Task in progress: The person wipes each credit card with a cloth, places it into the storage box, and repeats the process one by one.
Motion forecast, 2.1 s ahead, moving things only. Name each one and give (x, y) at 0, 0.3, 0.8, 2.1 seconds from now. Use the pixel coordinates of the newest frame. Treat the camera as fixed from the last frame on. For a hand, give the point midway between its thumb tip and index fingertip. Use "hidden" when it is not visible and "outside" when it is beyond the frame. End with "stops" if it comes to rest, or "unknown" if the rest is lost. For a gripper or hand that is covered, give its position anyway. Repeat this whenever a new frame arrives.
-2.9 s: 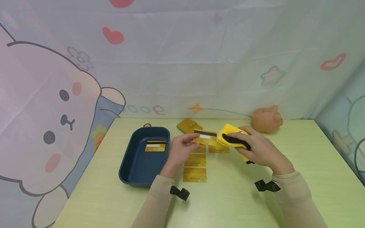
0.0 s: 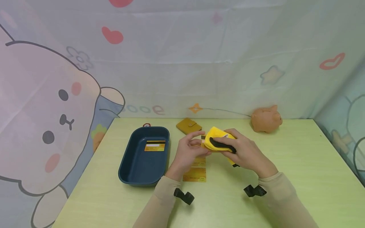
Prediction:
yellow and black cleaning cloth: (218, 141) (220, 139) (224, 141) (233, 136)
left hand: (205, 139) (203, 137) (199, 135) (195, 137)
right hand: (214, 144) (216, 144) (220, 146) (228, 141)

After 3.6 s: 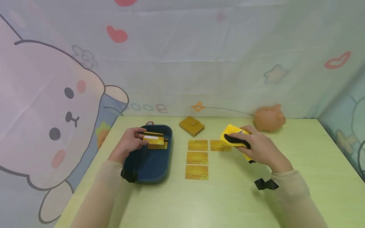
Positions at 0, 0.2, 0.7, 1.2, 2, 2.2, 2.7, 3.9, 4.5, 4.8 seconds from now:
gold credit card: (153, 138) (155, 140) (159, 141) (160, 142) (158, 145) (158, 145) (160, 145) (163, 146) (160, 146) (160, 146)
left hand: (149, 134) (151, 135) (155, 136) (156, 134) (153, 133) (156, 136) (157, 136) (163, 141) (165, 136) (177, 129)

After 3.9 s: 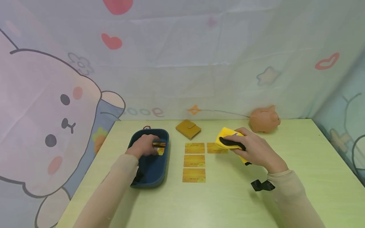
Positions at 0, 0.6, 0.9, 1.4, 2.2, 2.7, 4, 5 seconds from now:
left hand: (160, 145) (162, 140) (173, 132) (199, 133) (209, 143) (209, 143) (211, 143) (213, 137)

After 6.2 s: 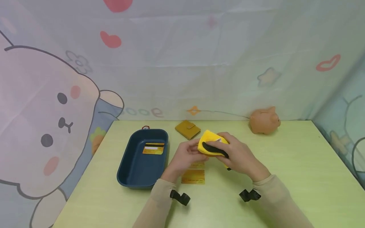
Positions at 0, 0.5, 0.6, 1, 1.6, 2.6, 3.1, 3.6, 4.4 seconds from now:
yellow and black cleaning cloth: (212, 144) (212, 143) (213, 143) (217, 142) (224, 142) (229, 139) stops
left hand: (206, 146) (201, 140) (201, 140) (199, 139) (195, 137) (187, 135) (191, 137) (193, 138) (195, 138)
right hand: (208, 148) (209, 148) (210, 148) (214, 148) (220, 146) (224, 142) stops

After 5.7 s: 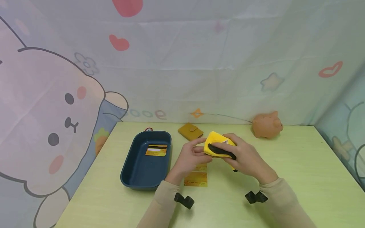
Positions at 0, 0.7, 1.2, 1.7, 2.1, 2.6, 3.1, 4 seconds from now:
yellow and black cleaning cloth: (218, 145) (216, 145) (219, 144) (223, 144) (225, 145) (227, 145) (228, 146) (231, 143)
left hand: (207, 145) (206, 143) (203, 141) (201, 140) (200, 139) (199, 139) stops
right hand: (214, 149) (212, 149) (215, 149) (219, 148) (221, 149) (222, 150) (223, 150) (227, 146)

